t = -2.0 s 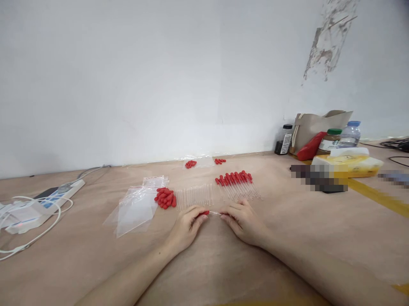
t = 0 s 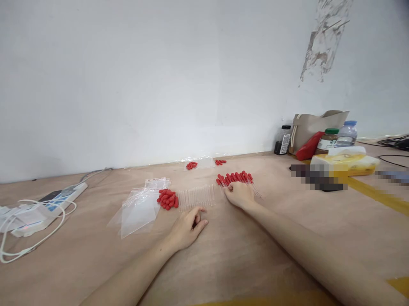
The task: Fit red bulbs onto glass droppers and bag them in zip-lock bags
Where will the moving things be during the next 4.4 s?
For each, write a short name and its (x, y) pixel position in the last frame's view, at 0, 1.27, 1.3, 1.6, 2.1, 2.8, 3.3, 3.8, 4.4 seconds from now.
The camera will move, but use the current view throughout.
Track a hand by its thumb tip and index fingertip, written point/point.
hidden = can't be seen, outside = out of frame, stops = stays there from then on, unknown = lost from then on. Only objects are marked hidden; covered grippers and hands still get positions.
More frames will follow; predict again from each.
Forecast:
red rubber bulb: hidden hidden hidden hidden (201, 217) (202, 214) (204, 223) (204, 226) (205, 222)
glass dropper tube: hidden (215, 194) (215, 189) (229, 199) (223, 206) (219, 215) (220, 220) (220, 222) (217, 220)
left hand: (205, 221)/(207, 214) (175, 197)/(171, 197) (175, 197)/(170, 198) (176, 196)/(173, 197) (204, 218)/(208, 216) (206, 216)/(207, 215) (211, 223)/(210, 226) (211, 226)/(210, 227) (209, 225)/(210, 223)
right hand: (227, 186)/(230, 194) (217, 191)/(220, 192) (219, 191)/(222, 192) (233, 202)/(232, 203) (230, 209)/(226, 211) (225, 218)/(224, 221) (226, 218)/(225, 223) (224, 220)/(225, 226) (220, 220)/(222, 225)

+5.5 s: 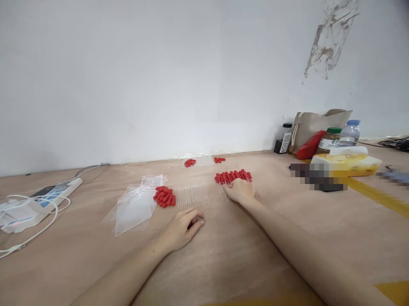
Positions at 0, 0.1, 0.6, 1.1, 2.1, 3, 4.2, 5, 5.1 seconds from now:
red rubber bulb: hidden hidden hidden (160, 196) (207, 210) (204, 210) (207, 222) (217, 179) (217, 179)
glass dropper tube: hidden hidden (208, 194) (211, 186) (225, 206) (221, 211) (219, 220) (222, 190) (222, 191)
left hand: (202, 221)/(205, 221) (202, 221)/(204, 221) (201, 221)/(204, 221) (169, 192)/(168, 195) (207, 209)/(207, 205) (211, 215)/(211, 211) (210, 224)/(215, 220) (204, 224)/(207, 223) (204, 225)/(207, 223)
right hand: (226, 184)/(231, 191) (225, 184)/(232, 191) (210, 190)/(213, 189) (213, 188)/(216, 191) (233, 209)/(226, 210) (227, 214)/(224, 217) (222, 220)/(224, 228) (223, 180)/(226, 188) (223, 181)/(225, 186)

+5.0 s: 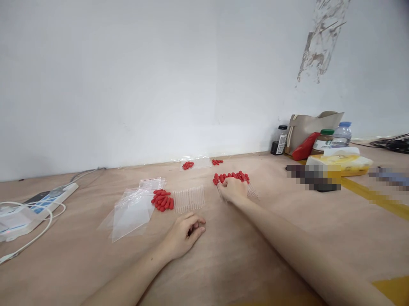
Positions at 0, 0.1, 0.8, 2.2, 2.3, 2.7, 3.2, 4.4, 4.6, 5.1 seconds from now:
red rubber bulb: hidden hidden hidden (198, 210) (200, 211) (199, 215) (202, 223) (213, 196) (213, 179) (212, 182)
glass dropper tube: hidden hidden (205, 197) (220, 202) (219, 206) (215, 216) (216, 219) (224, 206) (221, 192) (215, 192)
left hand: (203, 227)/(206, 226) (203, 228)/(206, 226) (202, 225)/(204, 224) (199, 211)/(204, 212) (201, 211)/(203, 214) (204, 217)/(204, 217) (206, 223)/(208, 225) (201, 222)/(199, 220) (202, 227)/(200, 231) (202, 228)/(201, 232)
right hand: (222, 183)/(224, 190) (221, 183)/(223, 189) (208, 193)/(210, 196) (225, 206)/(218, 205) (225, 210)/(219, 210) (221, 218)/(217, 220) (222, 216)/(215, 219) (225, 205)/(227, 213) (221, 186)/(224, 194) (214, 187)/(218, 190)

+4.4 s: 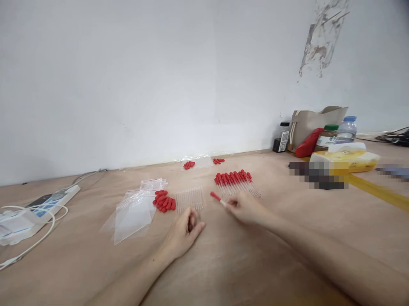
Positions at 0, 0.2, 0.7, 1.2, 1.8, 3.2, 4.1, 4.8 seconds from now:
red rubber bulb: (215, 196) (215, 178) (213, 182) hidden hidden hidden hidden hidden
glass dropper tube: (226, 206) (223, 192) (217, 192) hidden hidden hidden hidden hidden
red rubber bulb: hidden hidden hidden hidden (152, 189) (202, 219) (202, 232) (221, 183)
glass dropper tube: hidden hidden hidden (202, 198) (219, 196) (219, 218) (217, 229) (229, 195)
left hand: (203, 223)/(201, 220) (205, 228)/(203, 232) (204, 228)/(204, 233) (204, 229)/(203, 231) (159, 186)/(158, 187) (206, 222)/(208, 220) (212, 234)/(210, 235) (201, 227)/(202, 227)
right hand: (227, 205)/(230, 213) (223, 186)/(226, 194) (216, 186)/(220, 190) (205, 191)/(209, 190) (224, 200)/(221, 199) (226, 222)/(227, 227) (222, 227)/(222, 234) (230, 195)/(232, 202)

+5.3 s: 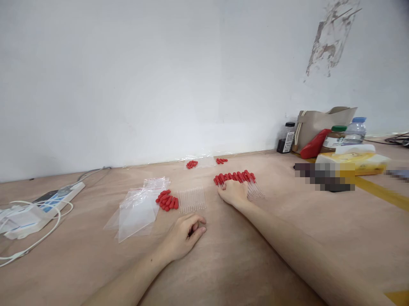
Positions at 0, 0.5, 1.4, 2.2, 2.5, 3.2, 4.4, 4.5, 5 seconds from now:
red rubber bulb: hidden hidden (175, 205) (207, 227) (206, 221) (208, 224) (220, 201) (224, 190) (213, 182)
glass dropper tube: hidden (205, 197) (219, 193) (231, 208) (227, 215) (222, 223) (232, 213) (237, 208) (217, 193)
left hand: (204, 228)/(207, 226) (205, 228)/(207, 226) (176, 206)/(179, 205) (208, 234)/(206, 231) (208, 222)/(211, 215) (211, 226)/(215, 228) (205, 227)/(206, 222) (207, 229)/(208, 231) (206, 232)/(210, 231)
right hand: (222, 187)/(225, 192) (208, 191)/(212, 194) (220, 189)/(222, 195) (236, 212)/(229, 209) (232, 218)/(228, 219) (228, 225)/(225, 230) (236, 215)/(238, 223) (235, 203)/(239, 213) (214, 187)/(218, 190)

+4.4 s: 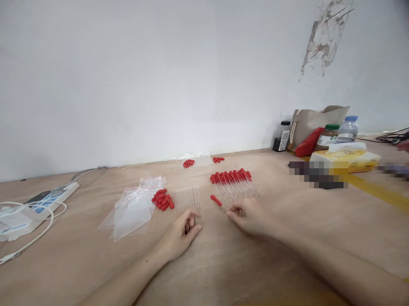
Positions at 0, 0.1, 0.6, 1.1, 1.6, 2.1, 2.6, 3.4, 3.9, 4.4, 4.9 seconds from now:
red rubber bulb: (216, 200) (220, 189) (210, 181) hidden hidden hidden hidden hidden hidden hidden hidden
glass dropper tube: (228, 212) (233, 207) (213, 191) hidden hidden hidden hidden hidden hidden hidden hidden
red rubber bulb: hidden hidden hidden hidden hidden (169, 202) (193, 224) (200, 220) (202, 228) (200, 232) (209, 212)
glass dropper tube: hidden hidden hidden hidden (199, 200) (224, 193) (227, 205) (216, 220) (217, 224) (215, 229) (225, 218)
left hand: (200, 225)/(201, 220) (203, 228)/(204, 230) (202, 231)/(206, 229) (202, 231)/(206, 229) (197, 224)/(200, 225) (173, 204)/(167, 213) (191, 225)/(191, 224) (204, 221)/(204, 223) (206, 229)/(210, 233) (208, 233)/(210, 236) (196, 228)/(196, 216)
right hand: (231, 213)/(233, 221) (230, 201)/(235, 211) (210, 186)/(215, 189) (205, 189)/(208, 191) (198, 195)/(201, 192) (228, 198)/(229, 203) (232, 211)/(225, 206) (223, 223)/(217, 225) (221, 224)/(214, 225) (219, 228)/(215, 234) (229, 217)/(227, 221)

